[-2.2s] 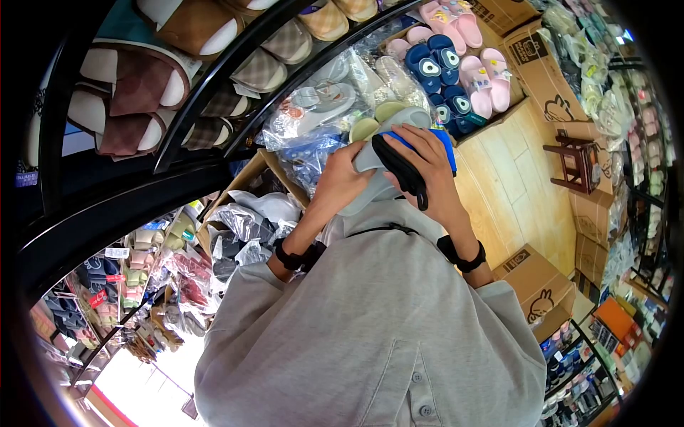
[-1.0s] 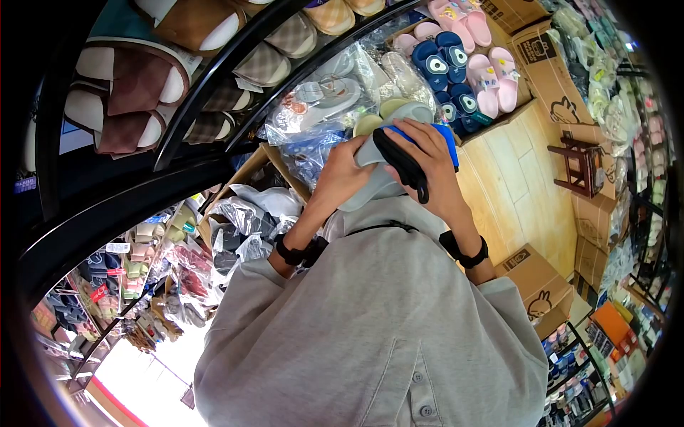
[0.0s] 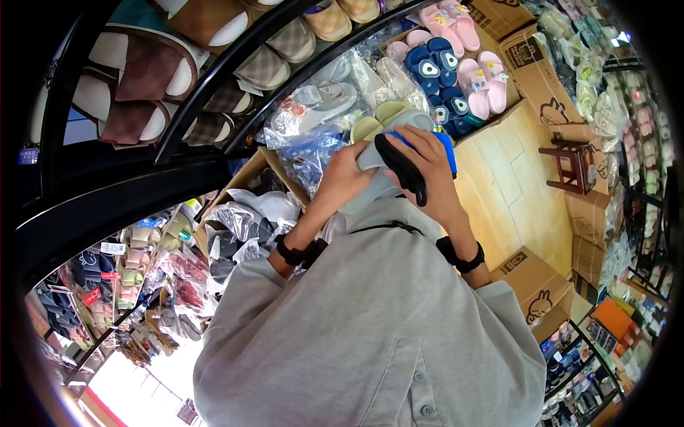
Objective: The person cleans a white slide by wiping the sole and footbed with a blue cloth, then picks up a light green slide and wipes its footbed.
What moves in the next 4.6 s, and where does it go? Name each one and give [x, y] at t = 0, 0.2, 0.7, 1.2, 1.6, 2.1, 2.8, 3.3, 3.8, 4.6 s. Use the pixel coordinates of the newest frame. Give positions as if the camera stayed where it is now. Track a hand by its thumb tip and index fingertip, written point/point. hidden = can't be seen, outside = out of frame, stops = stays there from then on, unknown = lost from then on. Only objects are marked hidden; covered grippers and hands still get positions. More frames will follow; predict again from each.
pale grey-white slide: [377, 171] [378, 171] [379, 170] [379, 165] [377, 158] [376, 157] [379, 160] [378, 155] [372, 157] [378, 160]
blue and black cloth: [416, 156] [415, 155] [414, 154] [413, 145] [412, 139] [411, 131] [415, 135] [413, 127] [411, 129] [422, 132]
left hand: [376, 162]/[377, 144] [376, 163]/[377, 145] [377, 162]/[378, 146] [380, 158]/[378, 144] [377, 149]/[377, 136] [375, 147]/[376, 134] [380, 150]/[378, 139] [378, 145]/[377, 134] [374, 147]/[374, 134] [376, 155]/[376, 137]

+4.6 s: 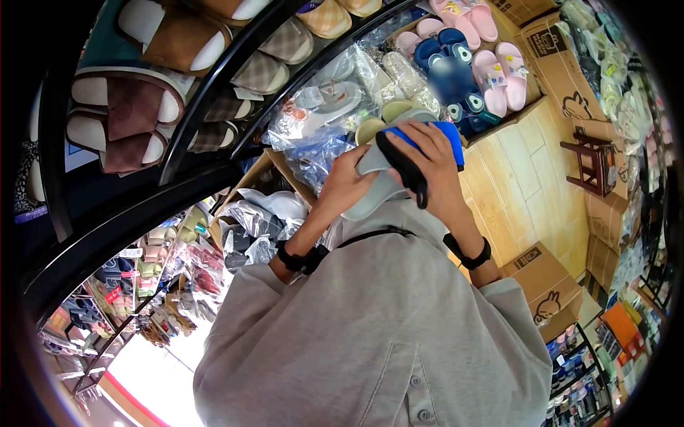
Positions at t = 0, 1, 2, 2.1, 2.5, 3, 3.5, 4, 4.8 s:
pale grey-white slide: [377, 173] [377, 184] [373, 194] [369, 197] [379, 196] [375, 200] [372, 203] stops
blue and black cloth: [420, 153] [419, 176] [419, 197] [411, 200] [423, 195] [416, 196] [408, 198] [407, 198] [401, 200]
left hand: [375, 169]/[376, 148] [369, 184]/[371, 159] [373, 196]/[374, 169] [375, 197]/[374, 170] [376, 199]/[376, 171] [376, 202]/[373, 174] [378, 202]/[375, 174] [378, 201]/[377, 175] [381, 209]/[379, 176]
right hand: [390, 169]/[388, 132] [387, 199]/[381, 162] [383, 215]/[378, 182] [376, 216]/[368, 186] [383, 208]/[380, 175] [384, 215]/[375, 184] [377, 220]/[364, 191] [377, 221]/[365, 191] [370, 216]/[363, 184]

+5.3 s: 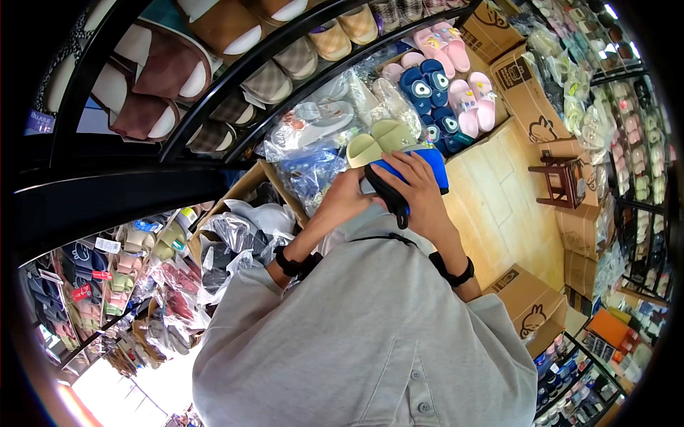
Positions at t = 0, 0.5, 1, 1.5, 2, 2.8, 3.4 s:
pale grey-white slide: [372, 195] [375, 194] [376, 192] [376, 185] [378, 181] [377, 186] [378, 195]
blue and black cloth: [407, 178] [412, 178] [411, 176] [411, 166] [413, 159] [412, 168] [412, 179]
left hand: [381, 200]/[377, 173] [383, 197]/[381, 173] [384, 193]/[380, 173] [385, 185]/[380, 169] [385, 178]/[382, 166] [383, 185]/[382, 173] [383, 193]/[381, 176]
right hand: [376, 197]/[374, 165] [381, 195]/[381, 163] [382, 190]/[381, 159] [385, 182]/[383, 151] [387, 175]/[385, 145] [383, 183]/[383, 153] [384, 192]/[384, 162]

